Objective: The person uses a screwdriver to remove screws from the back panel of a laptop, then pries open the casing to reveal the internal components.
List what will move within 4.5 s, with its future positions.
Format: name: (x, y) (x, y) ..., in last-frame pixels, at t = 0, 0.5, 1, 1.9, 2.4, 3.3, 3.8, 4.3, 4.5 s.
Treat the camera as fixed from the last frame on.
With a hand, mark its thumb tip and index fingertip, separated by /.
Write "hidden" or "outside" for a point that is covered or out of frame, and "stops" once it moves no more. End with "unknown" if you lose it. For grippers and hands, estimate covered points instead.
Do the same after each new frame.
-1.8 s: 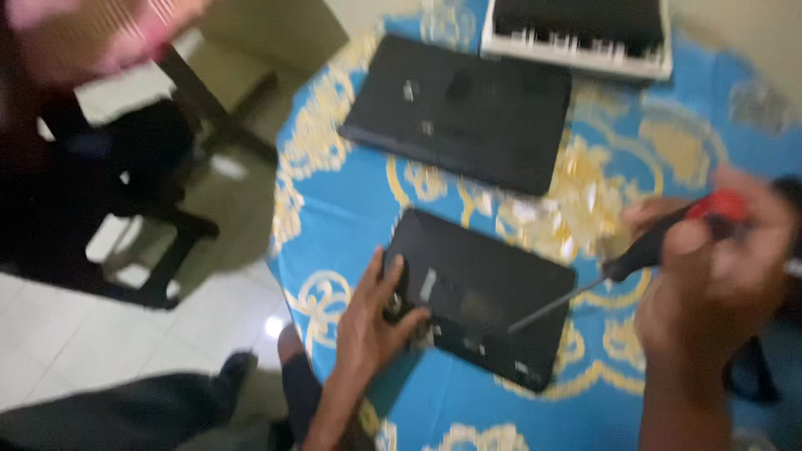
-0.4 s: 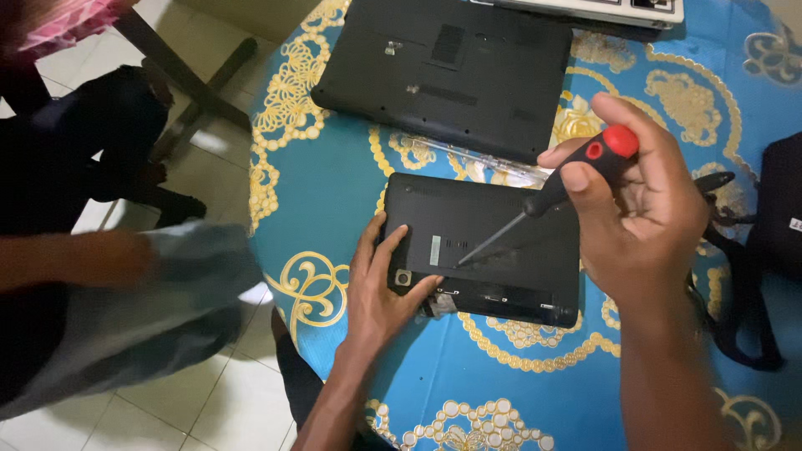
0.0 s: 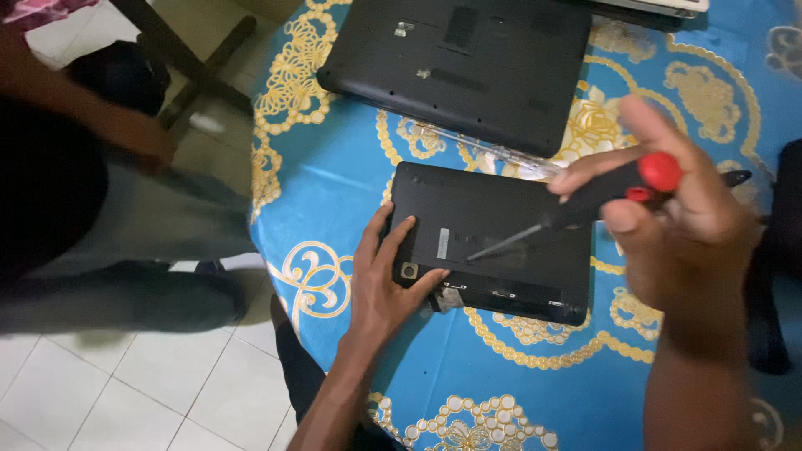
screwdriver with black and red handle: (576, 209) (580, 187) (604, 231) (517, 265) (515, 265) (600, 222) (595, 215) (567, 214) (555, 224)
left hand: (443, 273)/(411, 219) (443, 271)/(411, 218) (444, 276)/(411, 219) (459, 267)/(469, 205) (454, 264)/(466, 225) (448, 257)/(448, 235) (450, 256)/(451, 246) stops
right hand: (602, 209)/(627, 112) (623, 150)/(643, 91) (652, 197)/(675, 110) (484, 267)/(486, 219) (486, 264)/(485, 213) (629, 201)/(680, 143) (615, 197)/(682, 134) (580, 198)/(642, 138) (548, 223)/(604, 120)

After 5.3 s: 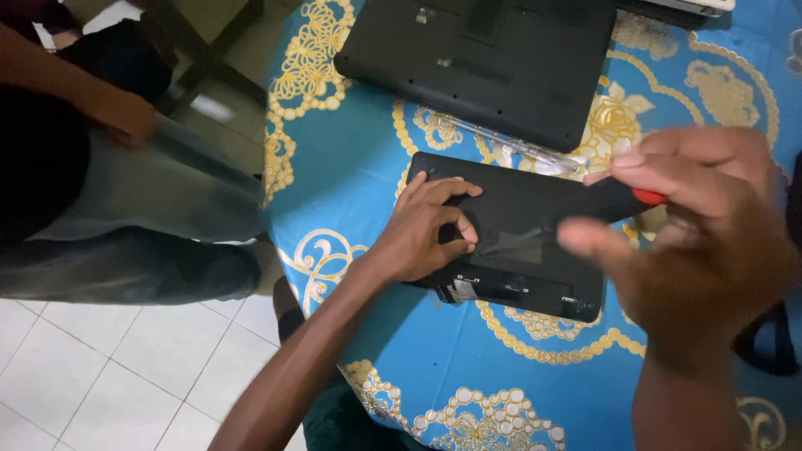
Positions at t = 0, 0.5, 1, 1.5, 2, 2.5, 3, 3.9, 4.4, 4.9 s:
screwdriver with black and red handle: (579, 214) (579, 225) (579, 234) (583, 221) (596, 228) (583, 235) (590, 233) (572, 242) (773, 242) (644, 259)
left hand: (470, 245)/(470, 247) (470, 245)/(470, 246) (471, 247)/(473, 246) (473, 244)/(470, 248) (473, 245)/(471, 249) (474, 245)/(474, 248) (474, 247)/(473, 249) (474, 248)/(475, 249) (477, 249)/(477, 236) (524, 235)/(497, 158)
right hand: (555, 227)/(636, 169) (574, 211)/(636, 175) (619, 235)/(639, 197) (639, 216)/(635, 147) (710, 230)/(646, 189) (679, 252)/(619, 190) (744, 279)/(602, 194) (685, 233)/(561, 228) outside (599, 249)/(622, 223)

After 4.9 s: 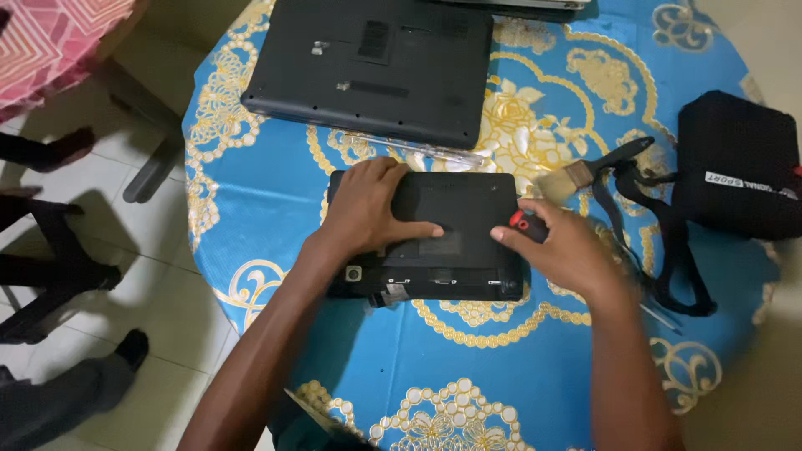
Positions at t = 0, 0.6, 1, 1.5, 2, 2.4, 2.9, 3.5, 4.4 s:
screwdriver with black and red handle: (541, 234) (539, 272) (539, 258) (534, 249) (512, 235) (478, 203) (464, 216) (463, 218) (461, 229)
small black and blue netbook: (426, 236) (417, 241) (413, 251) (404, 257) (393, 267) (396, 257) (407, 259) (415, 269) (454, 296)
left hand: (439, 233)/(406, 167) (422, 237)/(381, 179) (401, 235)/(354, 200) (395, 236)/(329, 225) (379, 250)/(314, 260) (354, 254)/(321, 273) (343, 258)/(343, 277) (357, 311)/(352, 304) (392, 356)/(431, 352)
right hand: (498, 233)/(521, 205) (500, 297)/(519, 226) (499, 284)/(508, 224) (494, 267)/(506, 240) (476, 231)/(488, 209) (447, 204)/(458, 181) (436, 215)/(441, 189) (434, 221)/(434, 197) (435, 247)/(414, 221)

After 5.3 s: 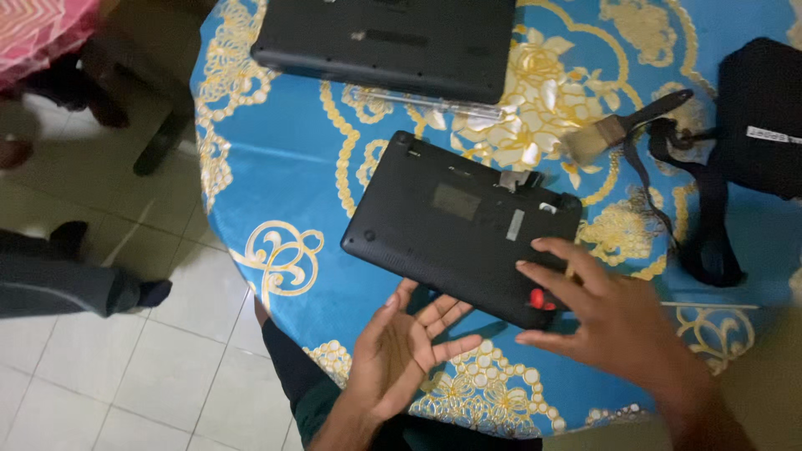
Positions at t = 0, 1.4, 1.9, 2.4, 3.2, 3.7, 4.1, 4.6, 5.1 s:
screwdriver with black and red handle: (564, 302) (696, 200) (725, 126) (725, 113) (713, 130) (712, 117) (707, 93) (706, 82) (707, 78)
small black and blue netbook: (464, 229) (470, 200) (481, 175) (485, 169) stops
left hand: (398, 297)/(420, 277) (388, 289)/(434, 265) (386, 287)/(434, 265) (393, 289)/(434, 266) (450, 313)/(451, 274) (451, 295)/(453, 267) (452, 295)/(461, 272) (454, 293)/(462, 271) (459, 302)/(465, 279)
right hand: (521, 343)/(521, 268) (626, 199)/(609, 173) (664, 116)/(672, 113) (662, 94)/(676, 97) (647, 116)/(661, 120) (655, 97)/(664, 107) (660, 63)/(668, 79) (661, 52)/(672, 56) (661, 51)/(672, 51)

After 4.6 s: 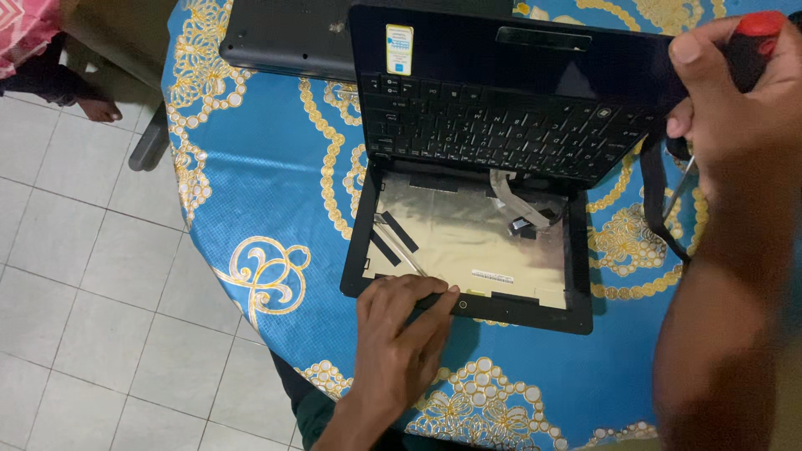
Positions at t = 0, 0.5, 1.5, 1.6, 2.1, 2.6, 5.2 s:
screwdriver with black and red handle: (739, 73) (742, 69) (736, 100) (737, 93) (730, 109) (733, 95) (656, 293)
small black and blue netbook: (480, 169) (480, 172) (483, 191) (483, 185) (482, 192) (484, 188) (434, 232)
left hand: (448, 314)/(456, 293) (453, 325)/(459, 301) (449, 335)/(457, 308) (452, 334)/(457, 306) (451, 331)/(453, 301) (475, 365)/(453, 298) (405, 365)/(361, 340)
right hand: (687, 36)/(700, 41) (687, 36)/(700, 36) (689, 70)/(684, 58) (686, 73)/(682, 60) (676, 90)/(666, 83) (680, 60)/(680, 73) (602, 292)/(612, 275)

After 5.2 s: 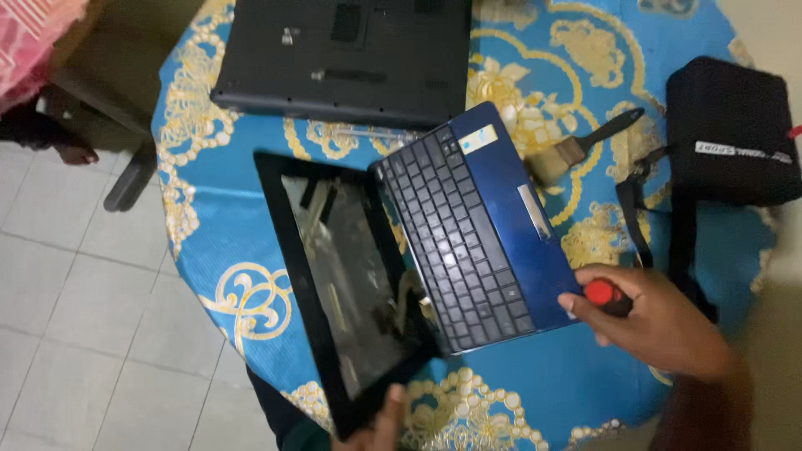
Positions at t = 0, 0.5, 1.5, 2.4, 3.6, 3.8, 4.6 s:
screwdriver with black and red handle: (614, 301) (523, 367) (618, 317) (606, 326) (619, 336) stops
small black and blue netbook: (414, 257) (374, 243) (396, 270) (399, 270) (409, 266) stops
left hand: (391, 391)/(347, 369) (271, 327)/(264, 287) (248, 269)/(279, 274) (259, 288)/(285, 257) (267, 249)/(309, 238) (270, 246)/(312, 248) (273, 255)/(289, 249)
right hand: (568, 303)/(576, 288) (487, 383)/(489, 347) (570, 311)/(566, 273) (560, 325)/(562, 307) (570, 340)/(576, 324) (576, 347)/(579, 323) (579, 345)/(579, 323)

